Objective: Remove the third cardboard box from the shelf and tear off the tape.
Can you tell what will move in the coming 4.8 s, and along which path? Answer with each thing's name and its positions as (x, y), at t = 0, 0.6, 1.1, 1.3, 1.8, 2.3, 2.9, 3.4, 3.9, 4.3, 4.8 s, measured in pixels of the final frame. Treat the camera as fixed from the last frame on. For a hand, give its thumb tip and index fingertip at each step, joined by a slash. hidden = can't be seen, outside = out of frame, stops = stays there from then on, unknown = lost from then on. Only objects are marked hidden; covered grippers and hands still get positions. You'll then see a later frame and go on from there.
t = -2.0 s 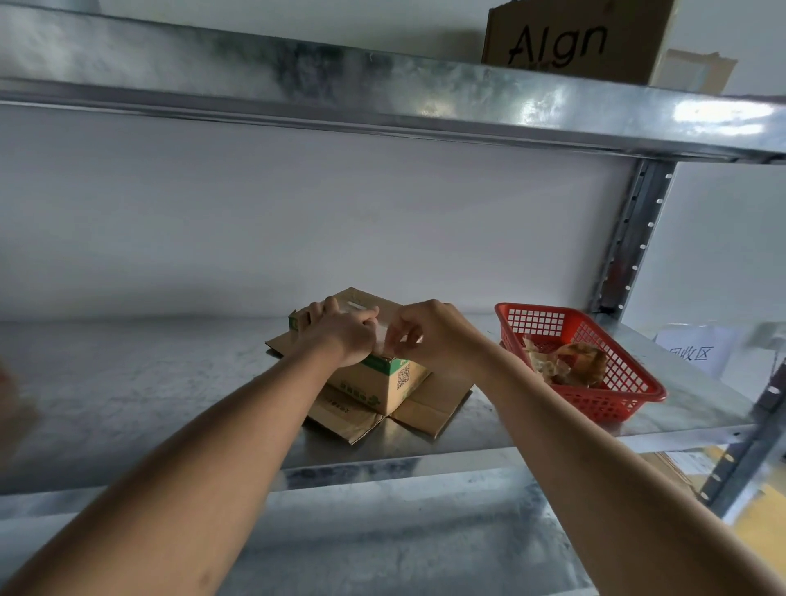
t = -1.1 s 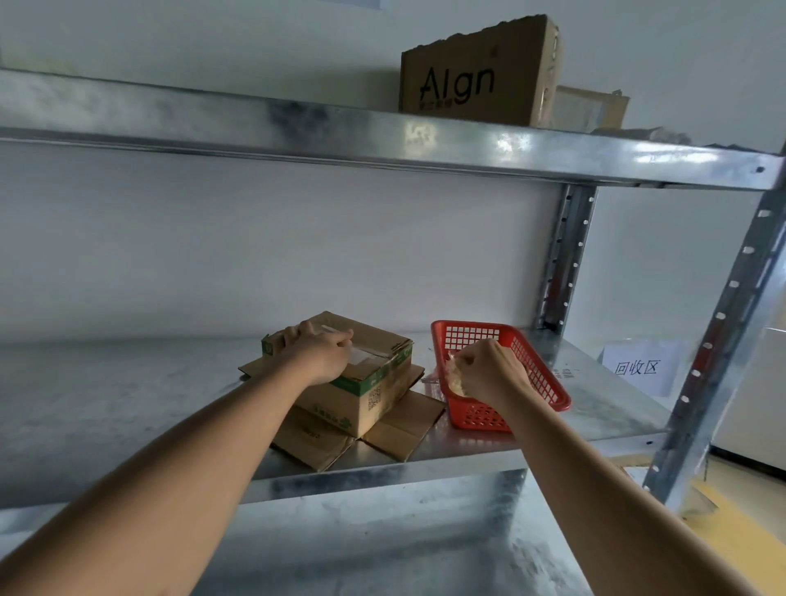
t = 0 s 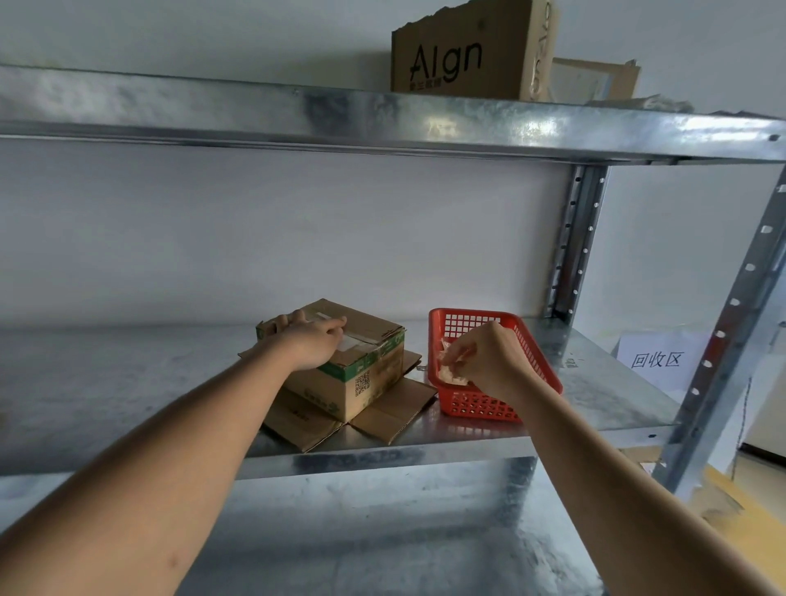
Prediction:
cardboard box with green print: (336, 371) (321, 379) (296, 379) (297, 380) (295, 381) (293, 383) (293, 384) (305, 385) stops
left hand: (336, 324)/(342, 313) (326, 328)/(330, 314) (306, 331)/(318, 321) (308, 330)/(321, 321) (304, 330)/(319, 319) (304, 335)/(318, 316) (303, 340)/(319, 318) (313, 333)/(330, 319) stops
right hand: (450, 370)/(443, 361) (362, 347)/(366, 333) (355, 351)/(356, 343) (360, 351)/(357, 344) (343, 332)/(345, 336) (348, 344)/(348, 345) (357, 341)/(355, 346) (347, 347)/(349, 354) (357, 353)/(350, 349) (350, 358)/(352, 360) (350, 357)/(360, 353)

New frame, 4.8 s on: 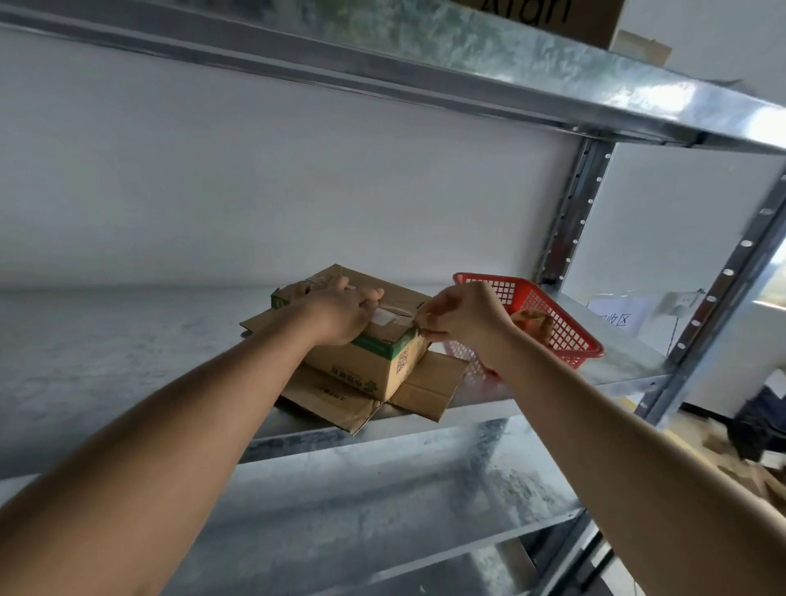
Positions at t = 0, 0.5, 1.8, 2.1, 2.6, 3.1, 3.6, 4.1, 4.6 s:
cardboard box with green print: (354, 348) (354, 345) (372, 351) (370, 353) (370, 356) (361, 361) stops
left hand: (370, 292)/(378, 284) (373, 294)/(381, 285) (403, 333)/(383, 292) (402, 336)/(384, 294) (409, 331)/(388, 293) (390, 326)/(378, 290) (391, 327)/(379, 289) (395, 329)/(378, 290) (415, 343)/(383, 292)
right hand: (420, 321)/(427, 318) (421, 333)/(424, 324) (419, 306)/(414, 309) (423, 307)/(412, 312) (409, 318)/(420, 325) (420, 326)/(427, 313) (401, 333)/(420, 323) (416, 314)/(425, 316) (414, 316)/(412, 315)

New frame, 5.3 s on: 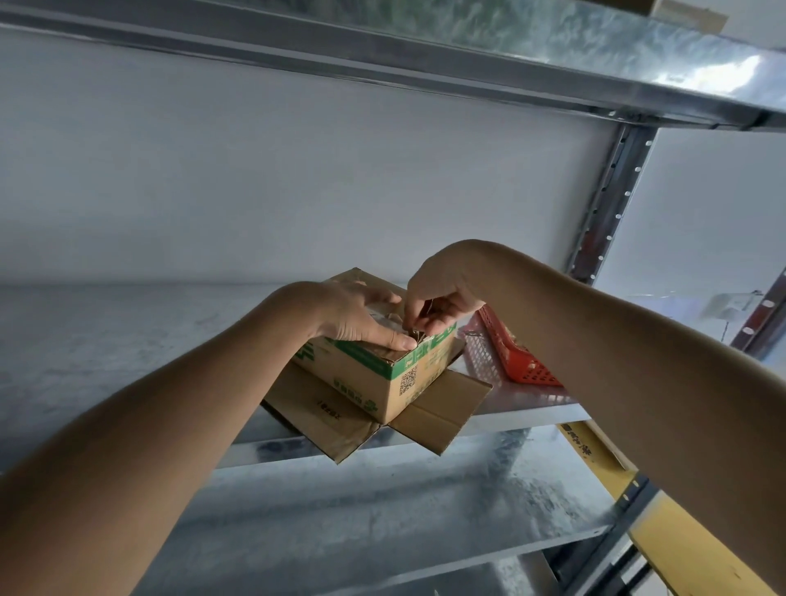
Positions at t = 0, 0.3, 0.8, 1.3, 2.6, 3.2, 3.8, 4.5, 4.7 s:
cardboard box with green print: (375, 361) (374, 361) (374, 360) (380, 361) (379, 360) (382, 359) (338, 365) (296, 348) (306, 346)
long strip of brownish packing tape: (400, 318) (397, 317) (398, 317) (390, 317) (392, 284) (388, 269) (393, 266) (462, 263) (426, 263)
left hand: (423, 352)/(402, 315) (419, 351)/(400, 305) (418, 347)/(402, 302) (414, 352)/(393, 304) (385, 335)/(392, 302) (397, 294)/(336, 287) (379, 332)/(345, 282) (318, 334)/(329, 279) (352, 330)/(338, 278)
right hand: (417, 328)/(410, 325) (414, 326)/(412, 324) (422, 320)/(421, 319) (418, 340)/(401, 321) (415, 270)/(411, 287) (389, 281)/(402, 263) (435, 274)/(414, 260) (468, 248)/(471, 242) (432, 247)/(435, 232)

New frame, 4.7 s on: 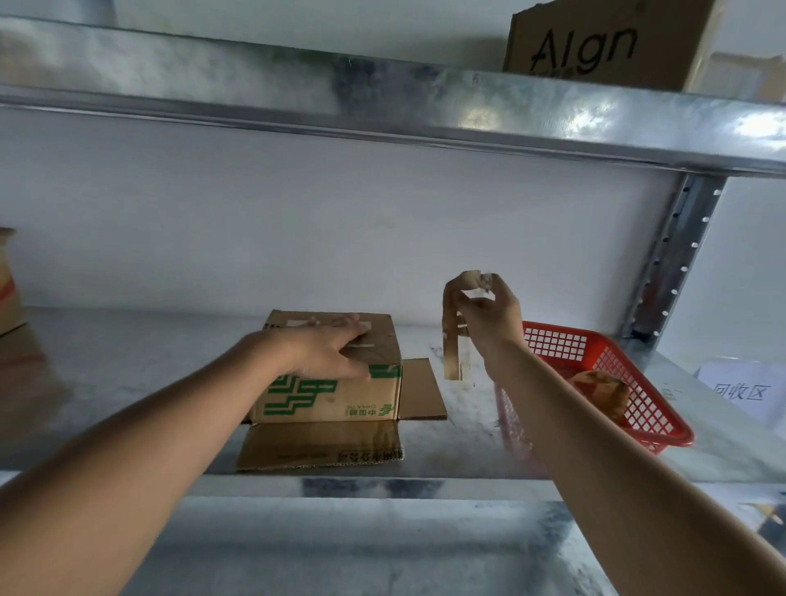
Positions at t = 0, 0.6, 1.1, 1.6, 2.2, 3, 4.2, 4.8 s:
cardboard box with green print: (332, 386) (400, 391) (406, 395) (404, 395) (406, 395) (387, 387) (379, 344) (371, 339)
long strip of brownish packing tape: (452, 313) (552, 342) (559, 397) (563, 397) (570, 403) stops
left hand: (374, 375)/(369, 322) (458, 379)/(450, 336) (472, 392)/(458, 333) (468, 393)/(454, 330) (463, 396)/(452, 330) (352, 295)/(348, 325) (360, 335)/(300, 229) (365, 361)/(299, 270)
right hand: (460, 297)/(464, 283) (562, 326)/(540, 306) (556, 398)/(541, 391) (571, 410)/(545, 400) (520, 335)/(508, 327) (431, 374)/(446, 327) (444, 302)/(460, 276) (421, 264)/(452, 282)

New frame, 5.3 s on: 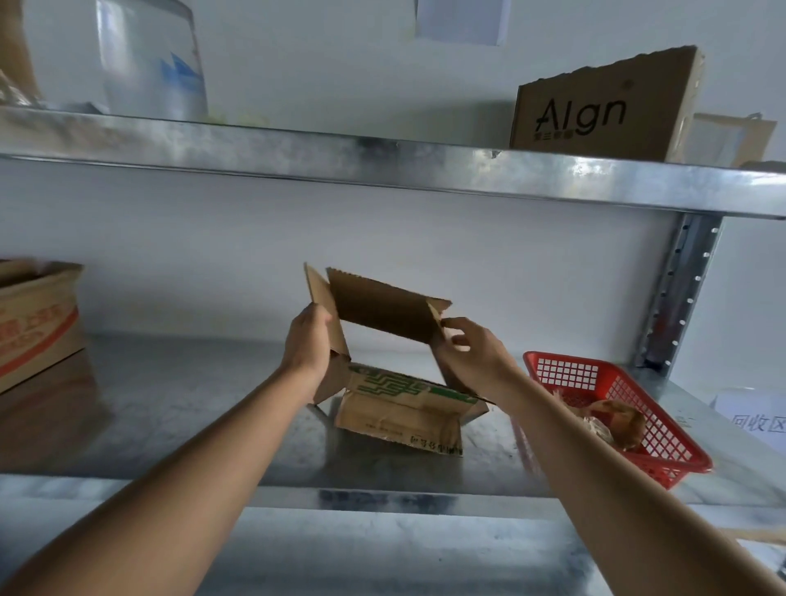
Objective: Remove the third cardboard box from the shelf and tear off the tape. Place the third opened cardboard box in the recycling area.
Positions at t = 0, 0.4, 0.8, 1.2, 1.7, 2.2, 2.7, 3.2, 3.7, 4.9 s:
cardboard box with green print: (391, 366) (368, 374) (387, 354) (395, 352) (413, 388) (596, 554) outside outside outside outside
left hand: (322, 309)/(334, 319) (289, 310)/(307, 310) (310, 300)/(330, 307) (332, 341)/(311, 304) (354, 371)/(325, 319) (485, 508)/(452, 417) outside outside outside (782, 561)/(751, 531)
right hand: (438, 345)/(438, 332) (427, 416)/(404, 361) (441, 365)/(443, 346) (470, 350)/(483, 339) (476, 400)/(533, 358) outside outside outside outside outside

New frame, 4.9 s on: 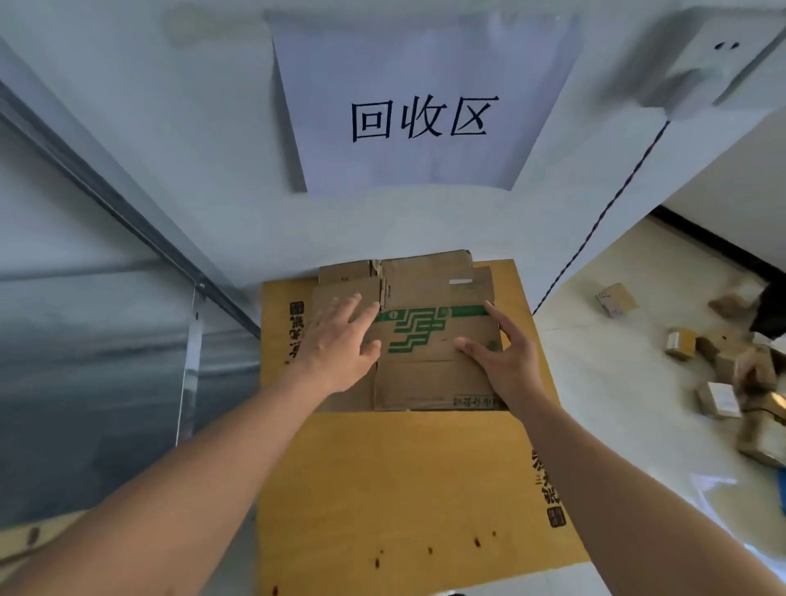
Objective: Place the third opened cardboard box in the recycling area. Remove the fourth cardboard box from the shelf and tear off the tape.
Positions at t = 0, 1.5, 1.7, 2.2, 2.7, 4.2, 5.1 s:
cardboard box with green print: (405, 342) (403, 322) (397, 324) (397, 324) (397, 324) hidden hidden
left hand: (379, 340)/(375, 298) (389, 336)/(394, 302) (386, 325)/(390, 291) (423, 386)/(398, 322) outside unknown
right hand: (457, 335)/(490, 299) (421, 330)/(422, 295) (432, 318)/(427, 287) (458, 364)/(450, 314) unknown

